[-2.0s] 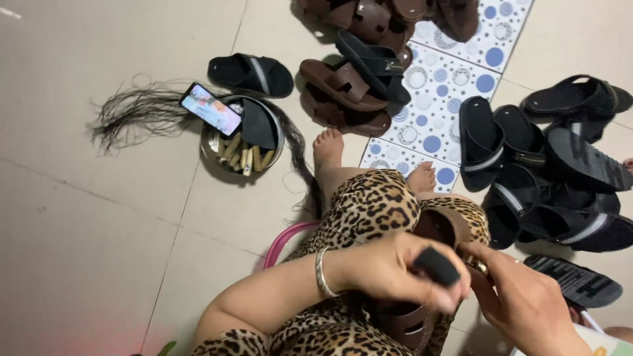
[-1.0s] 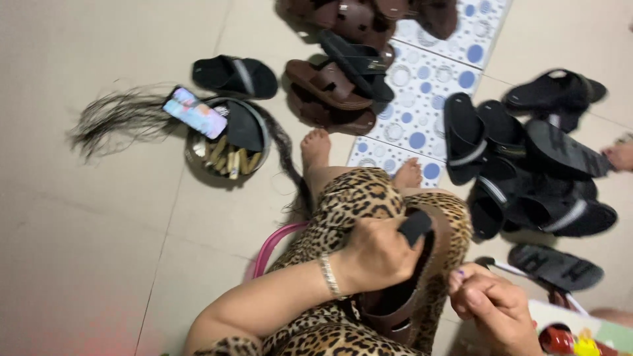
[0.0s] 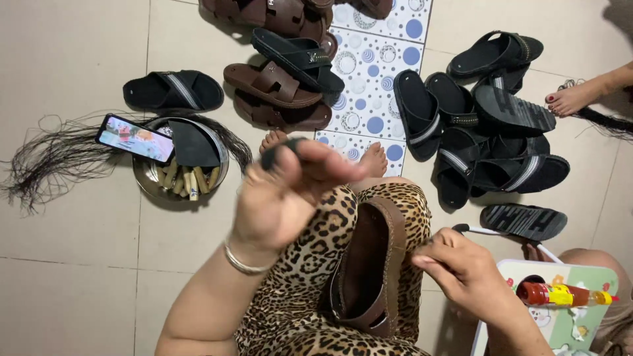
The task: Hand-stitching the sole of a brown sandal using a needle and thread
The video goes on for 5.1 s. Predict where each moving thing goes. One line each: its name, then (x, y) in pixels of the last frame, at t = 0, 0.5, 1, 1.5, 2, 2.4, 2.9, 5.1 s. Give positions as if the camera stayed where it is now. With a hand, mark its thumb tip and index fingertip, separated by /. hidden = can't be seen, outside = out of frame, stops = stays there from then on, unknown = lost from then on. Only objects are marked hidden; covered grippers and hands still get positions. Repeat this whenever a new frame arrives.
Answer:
brown sandal: (369, 267) (369, 267) (378, 264) (395, 259) (381, 272) (380, 268) (382, 259) (371, 268)
stitching awl needle: (445, 259) (453, 277) (440, 262) (443, 270) (461, 276) (439, 279) (412, 265) hidden
strand of sewing thread: (358, 244) (343, 250) (322, 259) (192, 271) (379, 261) (387, 263) hidden (377, 258)
left hand: (295, 156)/(330, 160) (402, 262)/(398, 239) (189, 274)/(212, 283) (61, 299)/(90, 306) (338, 259)/(310, 209) (384, 286)/(399, 210) (382, 279)/(373, 261) (333, 286)/(340, 287)
right hand: (421, 264)/(413, 262) (443, 271)/(427, 276) (414, 254)/(427, 205) (412, 261)/(449, 218) (454, 277)/(466, 234) (433, 289)/(412, 263) (406, 275)/(413, 251) (583, 239)/(560, 254)

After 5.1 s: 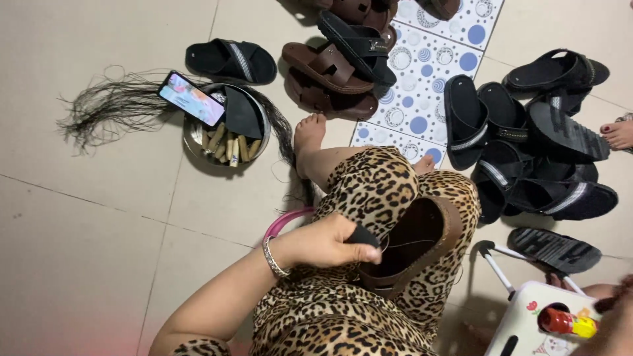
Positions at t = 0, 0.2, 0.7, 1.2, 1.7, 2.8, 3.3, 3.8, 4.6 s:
brown sandal: (410, 247) (410, 247) (410, 247) (410, 247) (416, 245) (427, 246) (413, 242) (417, 249) (419, 247)
stitching awl needle: hidden (473, 270) (493, 263) (470, 261) (478, 268) (540, 302) (522, 299) (496, 291) (488, 276)
strand of sewing thread: (410, 243) (412, 239) (417, 223) (402, 234) (428, 238) hidden hidden (433, 240) hidden
left hand: (376, 252)/(380, 256) (395, 190)/(436, 181) (392, 180)/(403, 170) (268, 136)/(253, 127) (431, 265)/(443, 197) (432, 236)/(417, 229) (430, 220)/(410, 223) (424, 227)/(424, 203) (437, 233)/(401, 233)
right hand: (631, 262)/(600, 275) (466, 266)/(480, 231) (506, 244)/(487, 265) (465, 280)/(456, 246) (492, 295)/(453, 246) (535, 311)/(521, 271) (507, 286)/(505, 285) (481, 272)/(480, 288) (480, 274)/(479, 260)

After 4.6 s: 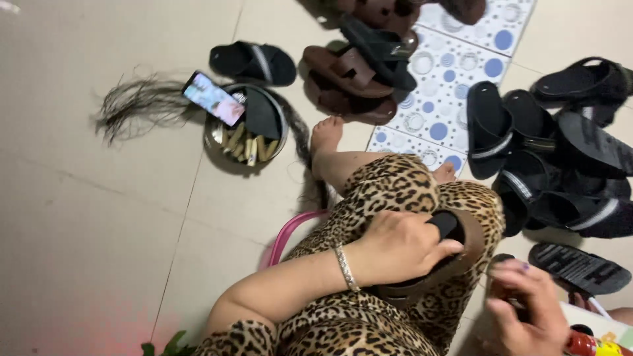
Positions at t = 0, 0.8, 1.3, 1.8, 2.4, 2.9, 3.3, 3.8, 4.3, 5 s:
brown sandal: (437, 261) (438, 256) (432, 260) (426, 260) (426, 260) (429, 259) (442, 247) (445, 258) (441, 266) (440, 246)
stitching awl needle: (509, 297) (544, 293) (493, 293) (512, 284) (492, 277) (472, 261) (486, 272) (520, 295) (520, 303) (476, 294)
left hand: (457, 249)/(419, 246) (432, 255)/(444, 249) (438, 196)/(482, 195) (469, 253)/(460, 229) (370, 174)/(351, 147) (447, 278)/(437, 229) (457, 267)/(467, 264) (465, 271)/(476, 227) (453, 239)/(463, 222) (465, 273)/(482, 255)
right hand: (501, 294)/(499, 279) (550, 268)/(547, 277) (474, 284)/(476, 269) (534, 276)/(503, 290) (493, 307)/(474, 263) (476, 281)/(477, 255) (480, 281)/(487, 253) (505, 299)/(490, 280) (496, 285)/(486, 283) (476, 270)/(477, 269)

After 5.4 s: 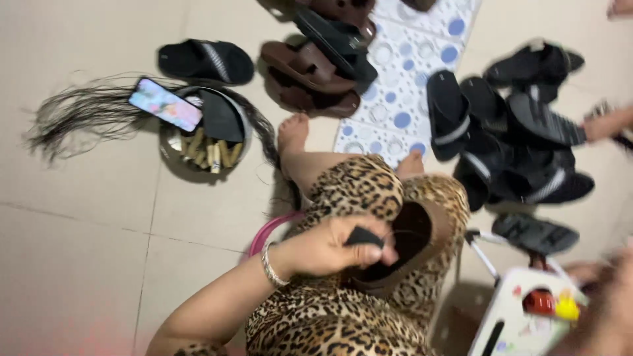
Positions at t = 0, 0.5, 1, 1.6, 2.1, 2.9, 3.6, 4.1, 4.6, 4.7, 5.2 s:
brown sandal: (404, 247) (404, 247) (404, 247) (407, 244) (418, 233) (417, 248) (412, 255) (416, 248) stops
stitching awl needle: (452, 272) (460, 259) (495, 261) (478, 258) (448, 244) (464, 260) (478, 274) (457, 276) (481, 246) (485, 241) (481, 252)
strand of sewing thread: (404, 233) (412, 222) (401, 236) (422, 238) hidden hidden hidden hidden (400, 235) (402, 233) (414, 222)
left hand: (377, 254)/(384, 258) (343, 119)/(364, 148) (244, 130)/(236, 147) (427, 261)/(402, 224) (428, 281)/(438, 259) (428, 225)/(428, 220) (424, 224)/(424, 201) (424, 255)/(433, 234) (391, 258)/(400, 262) (411, 216)/(436, 215) (367, 139)/(372, 125)
right hand: (587, 227)/(600, 222) (488, 239)/(470, 263) (482, 270)/(468, 230) (479, 281)/(444, 231) (449, 257)/(443, 226) (538, 287)/(548, 314) (454, 269)/(452, 255) (440, 278)/(427, 259) (632, 231)/outside (483, 244)/(483, 217) (499, 218)/(480, 243)

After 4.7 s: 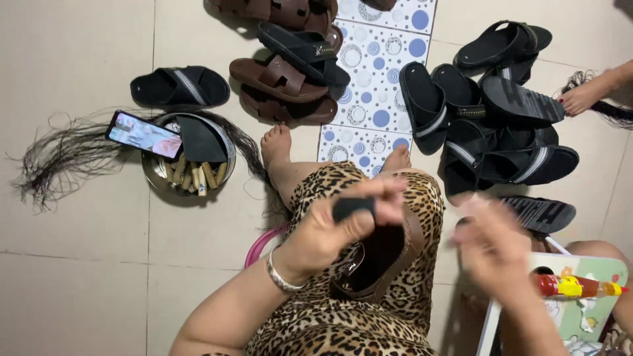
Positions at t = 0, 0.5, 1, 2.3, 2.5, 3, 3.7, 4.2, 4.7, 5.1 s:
brown sandal: (380, 255) (380, 255) (391, 260) (389, 242) (385, 244) (396, 257) (408, 243) (409, 242) (409, 242) (397, 248)
stitching awl needle: (467, 229) (460, 242) (445, 252) (429, 253) (428, 261) (449, 266) (448, 249) (448, 247) (446, 248) (460, 277)
strand of sewing thread: (384, 231) (390, 220) (403, 224) (379, 239) (380, 242) hidden hidden hidden hidden hidden
left hand: (373, 218)/(398, 214) (334, 143)/(336, 129) (252, 201)/(241, 210) (213, 246)/(205, 265) (206, 239)/(196, 244) (405, 285)/(403, 219) (405, 283)/(399, 223) (404, 281)/(400, 221) (404, 284)/(400, 220) (393, 281)/(399, 216)
right hand: (467, 233)/(461, 206) (473, 207)/(458, 233) (413, 247)/(420, 197) (408, 245)/(416, 208) (399, 259)/(416, 214) (434, 251)/(434, 228) (429, 233)/(424, 226) (428, 230)/(424, 224) (429, 232)/(423, 226) (448, 285)/(432, 254)

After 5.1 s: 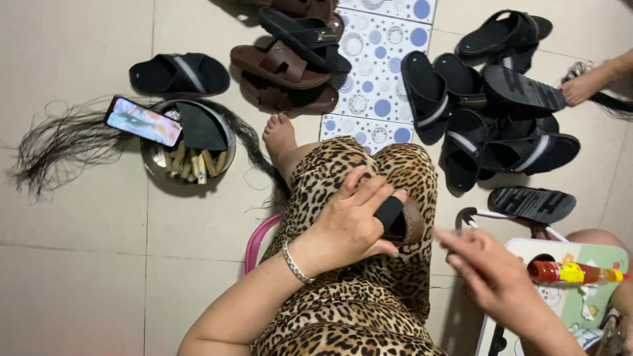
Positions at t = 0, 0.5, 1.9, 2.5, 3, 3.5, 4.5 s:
stitching awl needle: (465, 252) (447, 249) (482, 255) (450, 271) (446, 261) (441, 252) (445, 243)
strand of sewing thread: hidden hidden (440, 244) (393, 249) (389, 245) (359, 220) (385, 236)
left hand: (396, 259)/(402, 190) (399, 254)/(402, 191) (403, 235)/(386, 251) (367, 217)/(367, 194) (347, 269)/(338, 281) (271, 146)/(286, 166) (394, 249)/(374, 195)
right hand: (452, 262)/(435, 231) (455, 271)/(426, 234) (502, 271)/(471, 234) (439, 271)/(422, 261) (630, 221)/outside (450, 226)/(442, 258) (456, 265)/(426, 235)

